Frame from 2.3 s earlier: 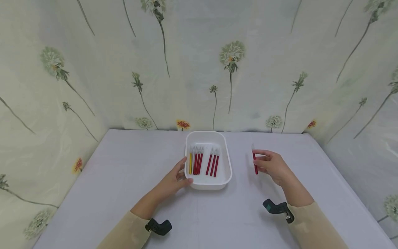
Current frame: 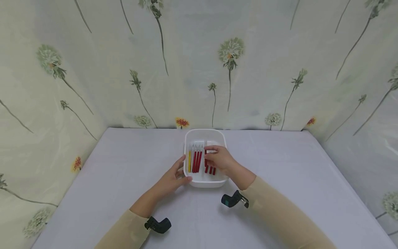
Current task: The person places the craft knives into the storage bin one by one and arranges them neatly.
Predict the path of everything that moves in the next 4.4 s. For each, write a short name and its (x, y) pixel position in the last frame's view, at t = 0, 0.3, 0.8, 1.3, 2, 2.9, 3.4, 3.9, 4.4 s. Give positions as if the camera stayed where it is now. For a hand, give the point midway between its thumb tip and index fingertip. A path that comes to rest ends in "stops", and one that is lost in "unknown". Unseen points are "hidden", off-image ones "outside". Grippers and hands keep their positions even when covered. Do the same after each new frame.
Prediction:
right hand: (212, 151) (211, 152) (211, 152) (210, 152) (211, 152) (211, 152) (211, 150) (222, 151) (236, 154)

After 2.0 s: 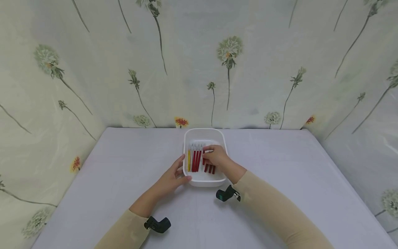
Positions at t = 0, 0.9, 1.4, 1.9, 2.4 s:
right hand: (210, 151) (210, 151) (210, 150) (221, 150) (235, 153)

